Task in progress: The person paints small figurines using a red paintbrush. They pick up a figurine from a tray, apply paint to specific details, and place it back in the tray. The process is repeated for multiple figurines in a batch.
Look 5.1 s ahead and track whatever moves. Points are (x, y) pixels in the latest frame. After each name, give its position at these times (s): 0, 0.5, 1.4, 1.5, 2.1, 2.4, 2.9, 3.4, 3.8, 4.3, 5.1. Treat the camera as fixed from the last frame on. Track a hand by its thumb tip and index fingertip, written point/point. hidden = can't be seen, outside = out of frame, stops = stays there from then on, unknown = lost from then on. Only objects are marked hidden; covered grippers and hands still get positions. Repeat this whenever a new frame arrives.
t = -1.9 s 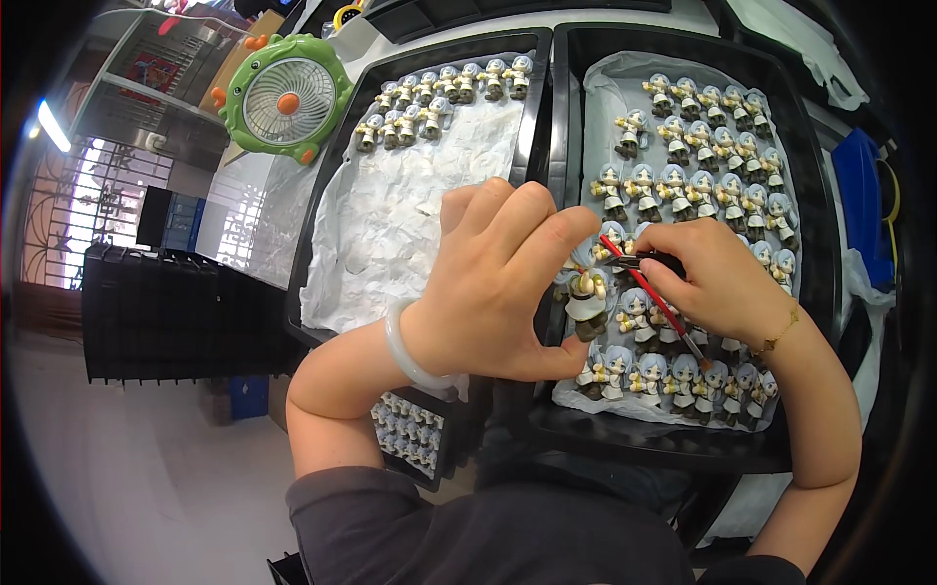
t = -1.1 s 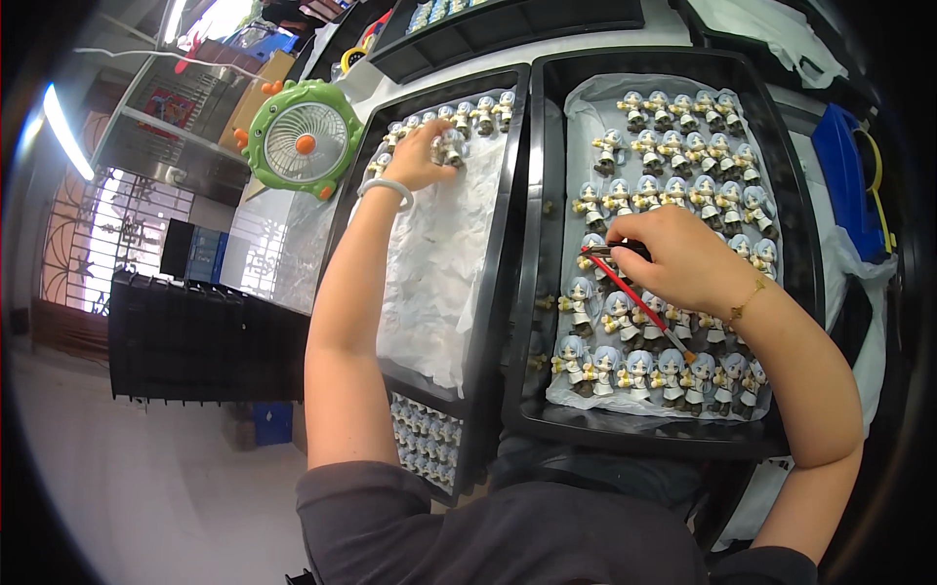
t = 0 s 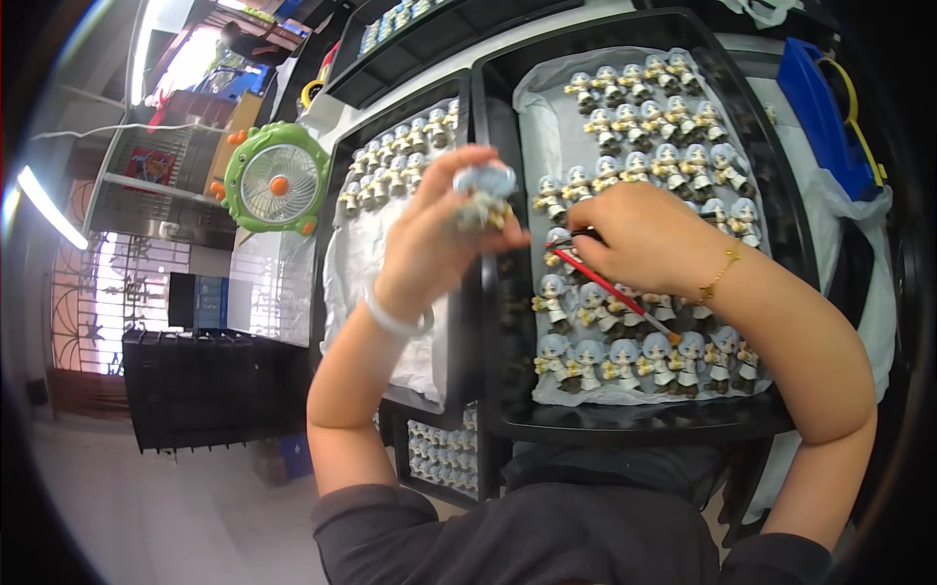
blue-haired figurine: (485, 197) (498, 290) (520, 318) (520, 319) (521, 314) (373, 194) (435, 166) hidden hidden hidden (431, 167)
blue-haired figurine: (550, 196) (550, 196) (550, 196) (550, 196) (550, 196) (550, 196) (550, 196) (550, 196) (533, 220) (494, 271) (498, 300)
black craft knife: (580, 238) (597, 239) (600, 241) (600, 242) (601, 242) (602, 227) (591, 233) (596, 111) (590, 119) (568, 154) (594, 167)
left hand: (461, 194)/(482, 145) (498, 359)/(457, 191) (509, 355)/(502, 263) (510, 355)/(501, 263) (523, 363)/(505, 260) (350, 198)/(395, 159) (445, 183)/(432, 141) (496, 151)/(499, 123) (538, 182)/(542, 167) (459, 314)/(487, 217) (523, 356)/(497, 244)
right hand: (588, 240)/(592, 237) (600, 241)/(606, 240) (599, 248)/(605, 244) (600, 248)/(606, 244) (600, 249)/(607, 245) (602, 236)/(608, 235) (591, 238)/(595, 235) (603, 126)/(595, 125) (593, 129)/(585, 121) (572, 163)/(573, 159) (593, 175)/(595, 177)

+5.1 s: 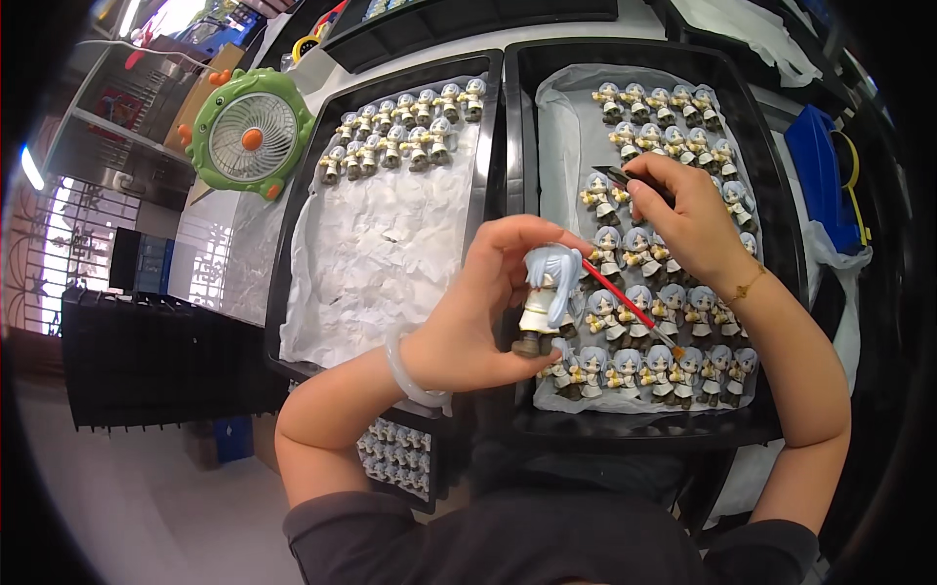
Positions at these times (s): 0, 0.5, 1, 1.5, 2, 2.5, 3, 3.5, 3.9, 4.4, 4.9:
blue-haired figurine: (546, 298) (552, 309) (557, 316) (404, 101) (470, 129) (470, 134) hidden hidden hidden (466, 134) (466, 134)
blue-haired figurine: (599, 196) (599, 196) (599, 196) (599, 196) (599, 196) (599, 196) (587, 204) (567, 218) (540, 237) (530, 286) (549, 304)
black craft knife: (634, 178) (623, 181) (624, 184) (638, 168) (638, 166) (628, 158) (623, 134) (621, 136) (608, 142) (623, 167) (632, 162)
left hand: (553, 361)/(560, 236) (550, 342)/(561, 255) (553, 349)/(563, 266) (375, 89)/(403, 89) (476, 157)/(463, 108) (461, 153)/(476, 112) (564, 189)/(564, 177) (556, 146)/(571, 127) (511, 284)/(521, 179) (544, 357)/(542, 213) (560, 341)/(561, 249)
right hand: (634, 186)/(630, 187) (633, 188)/(628, 190) (633, 192)/(630, 193) (641, 176)/(633, 172) (641, 176)/(631, 176) (638, 166)/(628, 165) (631, 144)/(622, 134) (627, 148)/(621, 140) (620, 161)/(607, 148) (635, 180)/(627, 178) (638, 175)/(626, 172)

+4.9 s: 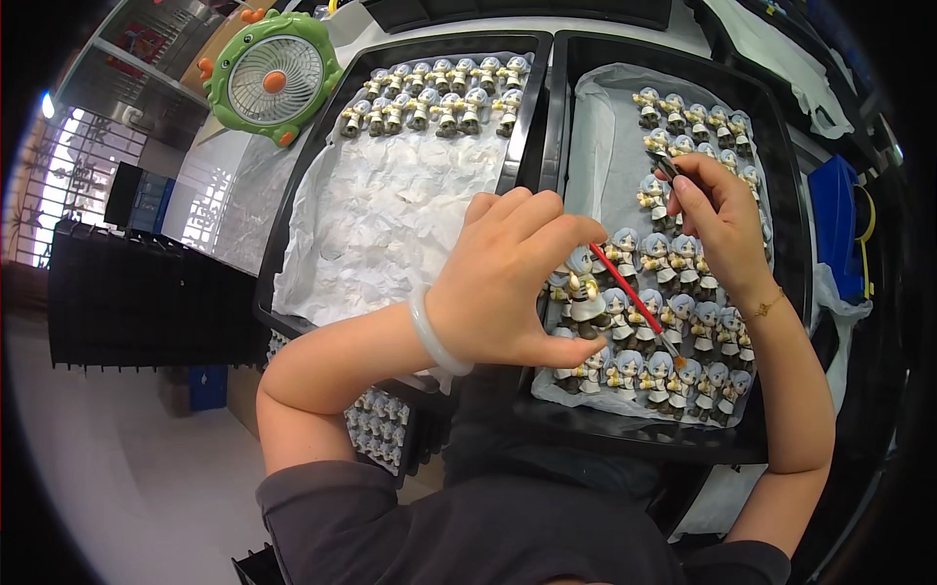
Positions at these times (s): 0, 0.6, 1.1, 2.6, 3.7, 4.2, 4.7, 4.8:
blue-haired figurine: (583, 292) (491, 125) (341, 146) (347, 151) stops
blue-haired figurine: (654, 199) (654, 199) (654, 199) (602, 271) (542, 168) (603, 304) (603, 318) (602, 318)
black craft knife: (671, 168) (680, 168) (675, 162) (694, 149) (691, 161) (664, 255) (652, 256) (650, 251)
left hand: (577, 332)/(596, 239) (502, 177)/(490, 101) (329, 175)/(351, 131) (550, 358)/(624, 185) (569, 244)/(553, 146) (606, 347)/(577, 273) (605, 355)/(575, 283) (606, 354)/(577, 282)
right hand: (676, 182)/(663, 177) (683, 180)/(669, 174) (685, 170)/(672, 170) (701, 160)/(679, 159) (698, 171)/(678, 168) (612, 287)/(621, 279) (607, 279)/(612, 293) (607, 280)/(614, 292)

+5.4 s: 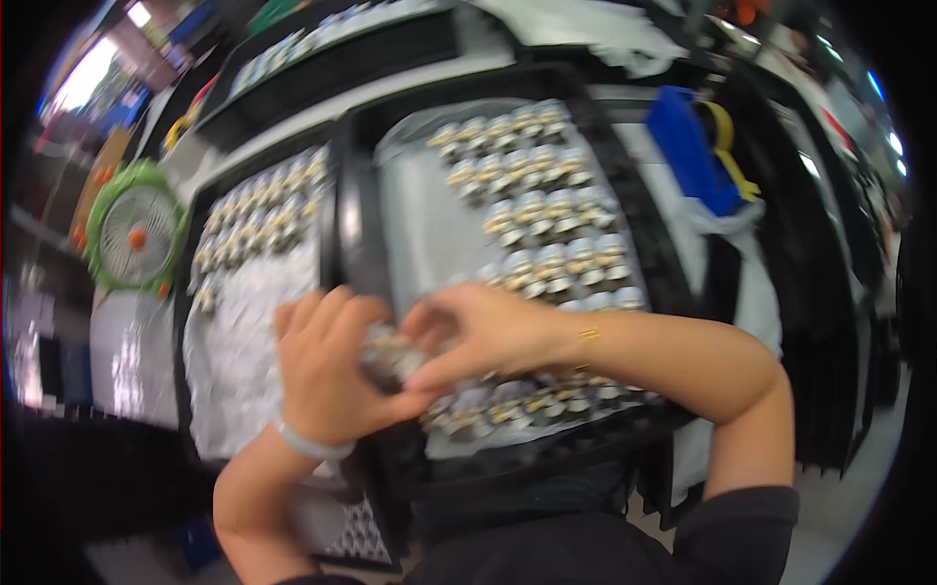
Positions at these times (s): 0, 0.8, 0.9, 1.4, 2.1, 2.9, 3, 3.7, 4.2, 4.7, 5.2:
blue-haired figurine: (392, 355) outside outside (803, 112) (789, 106) (786, 102) (782, 102) (767, 90) (777, 99) (761, 93) (741, 86)
black craft knife: (586, 123) outside hidden hidden hidden (785, 132) (787, 134) (778, 125) (785, 133) (766, 104) hidden
left hand: (429, 383)/(374, 332) (375, 331)/(357, 252) (377, 331)/(358, 258) (381, 352)/(364, 289) (364, 356)/(353, 305) (370, 350)/(360, 309) (370, 349)/(359, 309) (371, 348)/(358, 312) (373, 347)/(360, 312) (369, 340)/(365, 298) (361, 339)/(356, 297)
right hand: (411, 381)/(408, 343) outside (758, 1)/(754, 4) (797, 120)/(804, 121) (785, 112)/(786, 115) (778, 107)/(781, 112) (776, 105)/(776, 109) (765, 95)/(762, 95) (773, 103)/(771, 103) (758, 112)/(758, 110) (732, 91)/(725, 98)

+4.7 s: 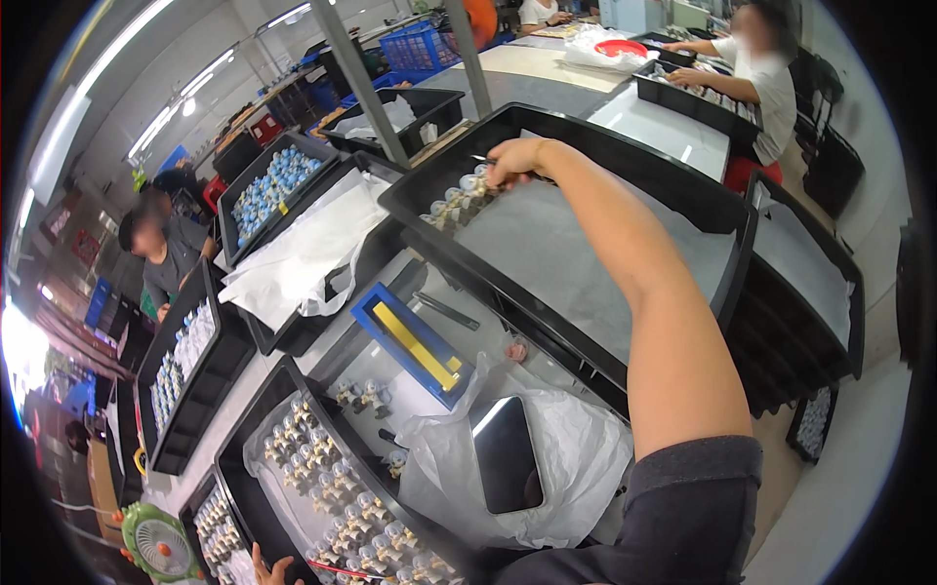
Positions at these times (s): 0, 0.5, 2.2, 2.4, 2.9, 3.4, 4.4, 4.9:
blue-haired figurine: (470, 170) (437, 201) hidden (458, 244) stops
black craft knife: (495, 162) hidden hidden hidden (519, 143) (491, 159) (426, 201) (421, 208)
right hand: (491, 183)/(493, 178) (441, 205)/(447, 213) (457, 264)/(462, 250) (467, 230)/(477, 226) (525, 160)/(521, 153) (528, 165)/(505, 158) (440, 211)/(437, 209) (431, 225)/(434, 217)

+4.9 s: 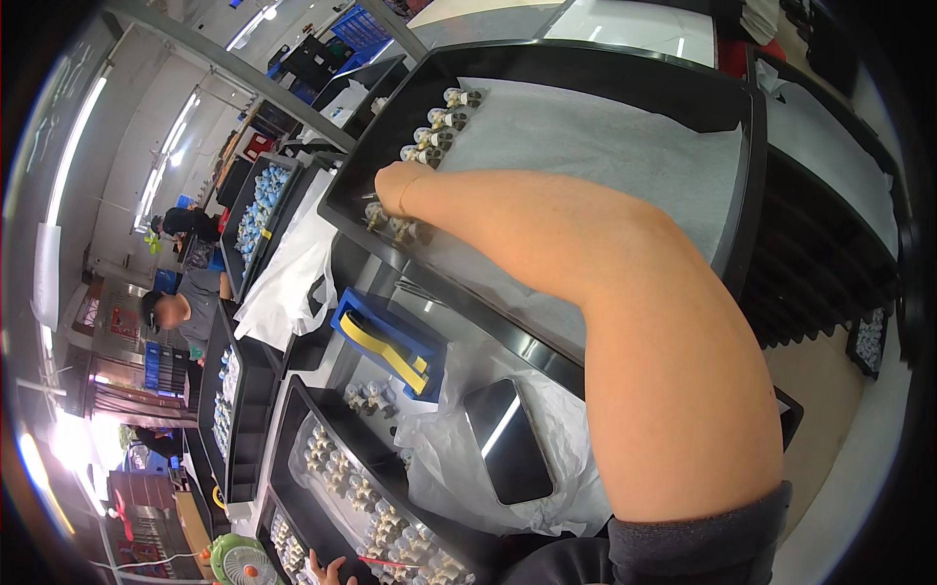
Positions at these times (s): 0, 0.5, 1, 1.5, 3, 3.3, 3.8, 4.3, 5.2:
blue-haired figurine: hidden hidden hidden (302, 490) outside outside outside (297, 583) outside
red paintbrush: (389, 563) (389, 563) (389, 563) (389, 563) (383, 557) (322, 552) (327, 548) (322, 539) (339, 560)
black craft knife: (375, 195) hidden hidden hidden (388, 544) (319, 529) (332, 529) (325, 519) (350, 553)
left hand: (357, 577)/(341, 559) (357, 578)/(342, 559) (360, 581)/(345, 563) (356, 550)/(329, 533) outside outside outside/(339, 584) (318, 578)/(295, 564) (335, 476)/(324, 461)
right hand: (390, 209)/(394, 198) (392, 201)/(395, 195) (388, 218)/(408, 195) (273, 69)/(300, 65) (389, 550)/(392, 542) (332, 538)/(334, 537) (342, 537)/(337, 534) (333, 529)/(333, 525) (356, 567)/(355, 557)

